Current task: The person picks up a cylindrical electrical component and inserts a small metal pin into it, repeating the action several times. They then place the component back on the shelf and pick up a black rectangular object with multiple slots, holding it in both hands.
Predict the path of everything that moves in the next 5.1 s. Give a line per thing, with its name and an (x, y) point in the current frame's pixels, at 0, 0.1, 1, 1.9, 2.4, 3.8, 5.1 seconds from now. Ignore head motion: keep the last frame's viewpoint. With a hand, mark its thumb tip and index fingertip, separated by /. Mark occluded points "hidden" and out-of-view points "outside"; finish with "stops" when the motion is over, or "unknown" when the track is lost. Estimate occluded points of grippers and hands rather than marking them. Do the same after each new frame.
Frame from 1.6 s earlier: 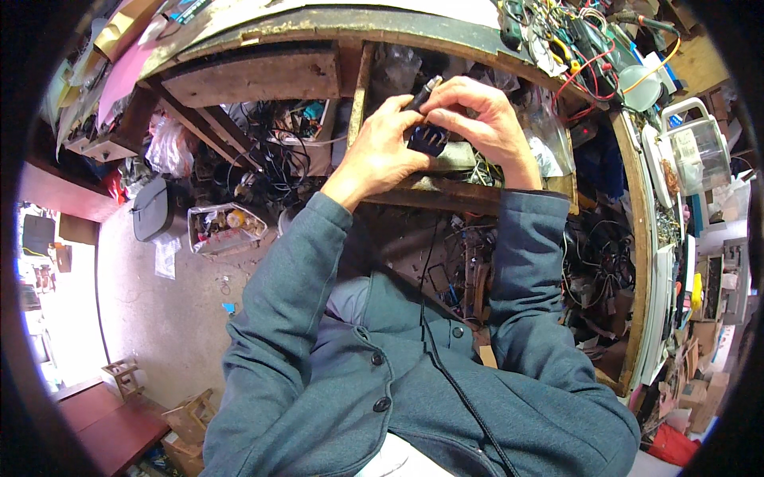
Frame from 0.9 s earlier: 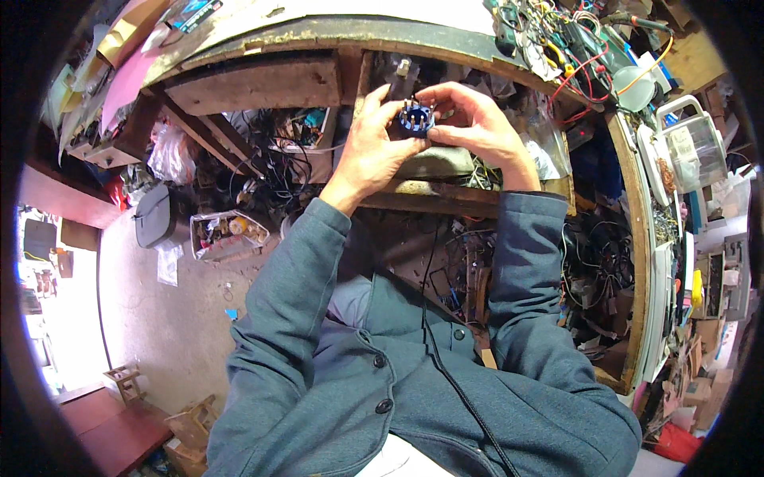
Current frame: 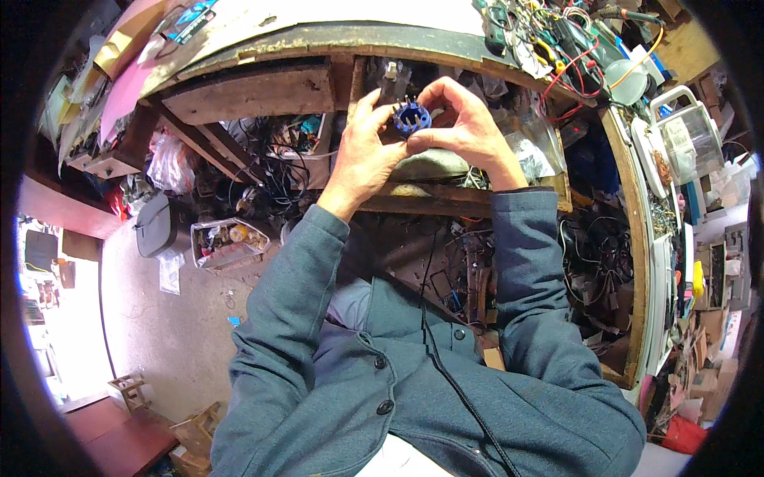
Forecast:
blue screwdriver bit holder: (412, 118) (414, 118) (430, 139) (417, 130) (415, 132) (416, 124) (424, 133)
black screwdriver handle: (390, 86) (392, 87) (418, 105) (456, 101) (440, 108) (428, 120) (434, 121)
clear plastic cap: hidden hidden hidden hidden hidden (481, 121) (477, 94)
left hand: (419, 146)/(406, 109) (424, 147)/(409, 109) (427, 167)/(422, 126) (417, 153)/(418, 119) (414, 157)/(415, 126) (423, 149)/(425, 112) (425, 158)/(420, 127)
right hand: (412, 140)/(419, 106) (414, 138)/(420, 107) (429, 96)/(423, 83) (491, 80)/(481, 74) (462, 93)/(458, 82) (497, 130)/(504, 121) (469, 111)/(497, 51)

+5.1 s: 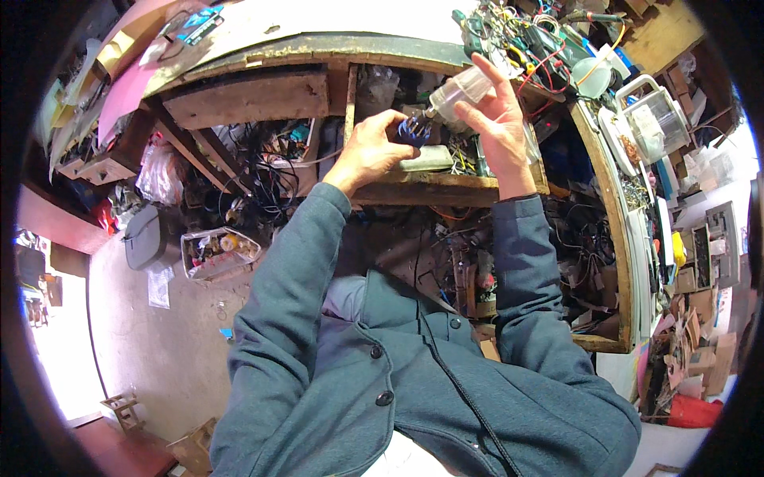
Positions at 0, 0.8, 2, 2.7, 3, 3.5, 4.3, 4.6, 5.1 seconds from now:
blue screwdriver bit holder: (413, 131) (411, 133) (409, 139) (408, 136) (407, 137) (516, 249) (534, 276) stops
clear plastic cap: (461, 93) (429, 116) (423, 117) (418, 106) (413, 107) (534, 233) hidden hidden hidden
left hand: (414, 153)/(409, 126) (408, 154)/(410, 130) (397, 149)/(402, 129) (402, 145)/(403, 132) (398, 144)/(401, 124) (415, 155)/(416, 139) (415, 152)/(414, 143) stops
right hand: (455, 107)/(477, 56) (420, 137)/(426, 79) (402, 142)/(438, 95) (407, 127)/(438, 102) (402, 136)/(431, 105) (532, 240)/(529, 233) (538, 272)/(540, 285) (527, 276)/(542, 277) (530, 308)/(537, 305)

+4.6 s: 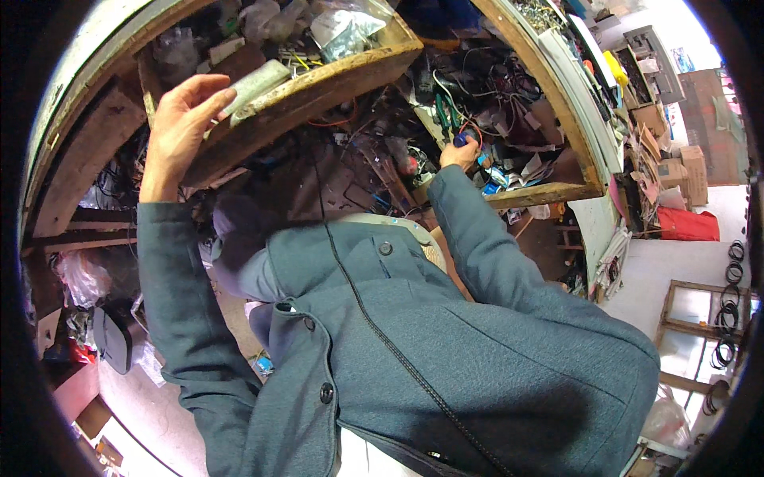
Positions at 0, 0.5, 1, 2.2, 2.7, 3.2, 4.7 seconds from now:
blue screwdriver bit holder: hidden hidden hidden hidden hidden outside (208, 80)
yellowed translucent plastic cap: hidden hidden hidden hidden hidden (377, 29) (161, 59)
left hand: (231, 92)/(232, 82) (232, 95)/(231, 82) (233, 93)/(232, 83) (227, 90)/(230, 81) (236, 89)/(237, 80) (234, 91)/(234, 84) (234, 84)/(210, 72)
right hand: (451, 144)/(468, 137) (471, 174)/(476, 168) (473, 166)/(479, 146) (471, 157)/(474, 135) (474, 149)/(477, 120) (388, 40)/outside (204, 45)/(183, 36)

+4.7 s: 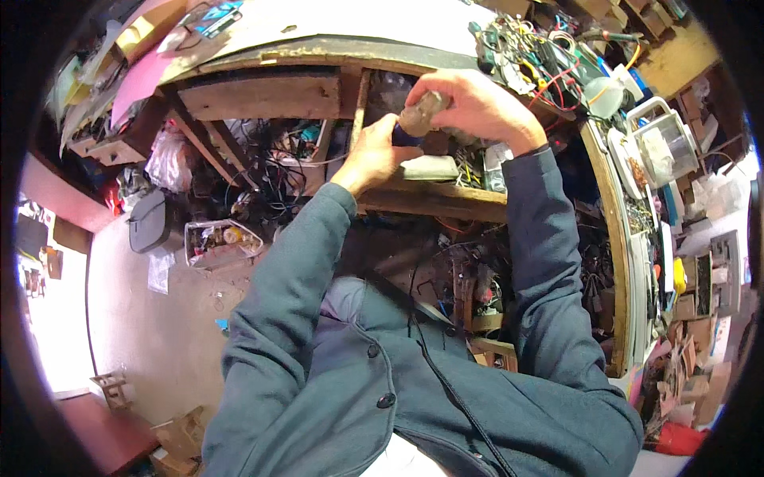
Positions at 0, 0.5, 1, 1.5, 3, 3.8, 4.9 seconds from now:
blue screwdriver bit holder: (405, 135) (408, 128) (412, 137) (414, 137) (416, 139) stops
yellowed translucent plastic cap: (421, 114) (439, 118) (428, 157) stops
small metal screwdriver bit: hidden hidden hidden hidden (449, 117) (444, 119) (429, 129)
right hand: (432, 118)/(421, 98) (445, 129)/(441, 106) (432, 149)/(427, 138) (438, 121)/(431, 119) (458, 108)/(455, 101) (454, 108)/(452, 107) (434, 131)/(429, 121)

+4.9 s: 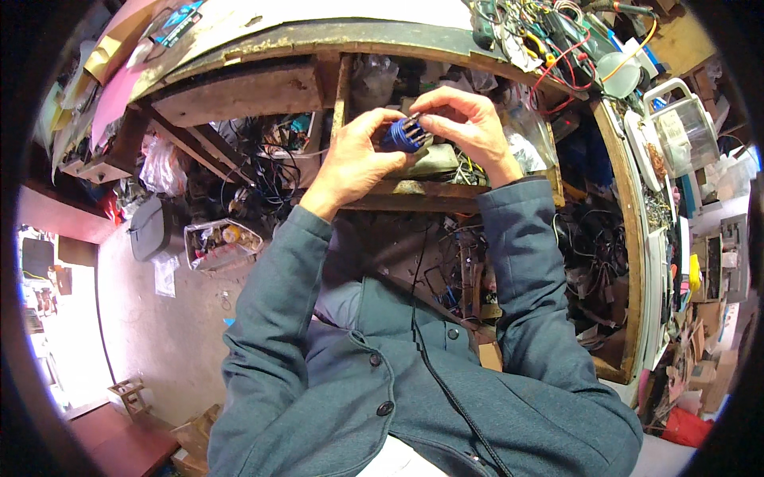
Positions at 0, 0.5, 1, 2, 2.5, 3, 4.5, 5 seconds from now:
right hand: (421, 121)/(415, 109) (435, 100)/(432, 97) (436, 96)/(439, 92) (425, 113)/(420, 105) (426, 106)/(420, 99) (429, 106)/(418, 98) (421, 110)/(417, 101) (420, 119)/(416, 112)

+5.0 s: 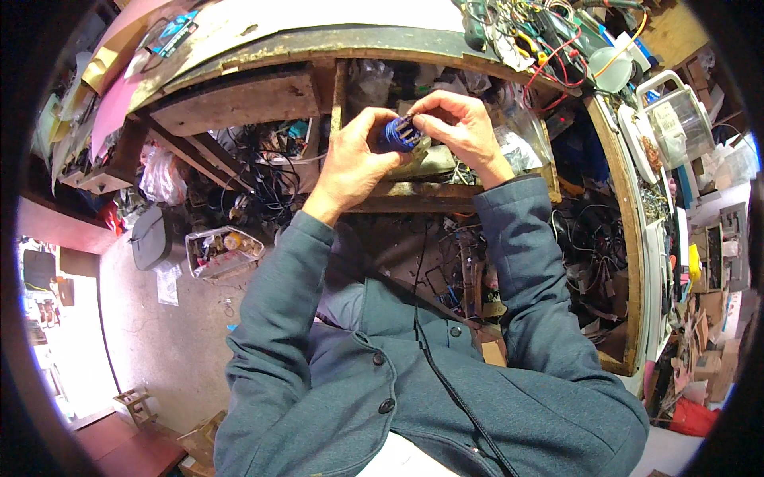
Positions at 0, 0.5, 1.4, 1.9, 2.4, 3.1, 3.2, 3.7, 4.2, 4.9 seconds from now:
blue screwdriver bit holder: (401, 135) (398, 136) (396, 132) (399, 133) (401, 129) (398, 124) (394, 120) (382, 116) (382, 114) (385, 123)
yellowed translucent plastic cap: (409, 159) (409, 159) (409, 159) (409, 159) (409, 159) (409, 159) (409, 159) (410, 137) (428, 108) (428, 103)
left hand: (404, 158)/(399, 122) (404, 159)/(391, 123) (407, 153)/(390, 124) (407, 154)/(394, 128) (409, 148)/(396, 127) (405, 141)/(397, 122) (402, 136)/(392, 115) (392, 136)/(376, 105) (389, 136)/(375, 105) (393, 142)/(386, 108)
right hand: (417, 121)/(412, 115) (414, 122)/(414, 115) (411, 127)/(411, 121) (409, 126)/(416, 122) (427, 107)/(422, 108) (424, 104)/(422, 99) (428, 103)/(425, 98) (421, 153)/(405, 120) (437, 128)/(421, 91) (437, 122)/(435, 81)

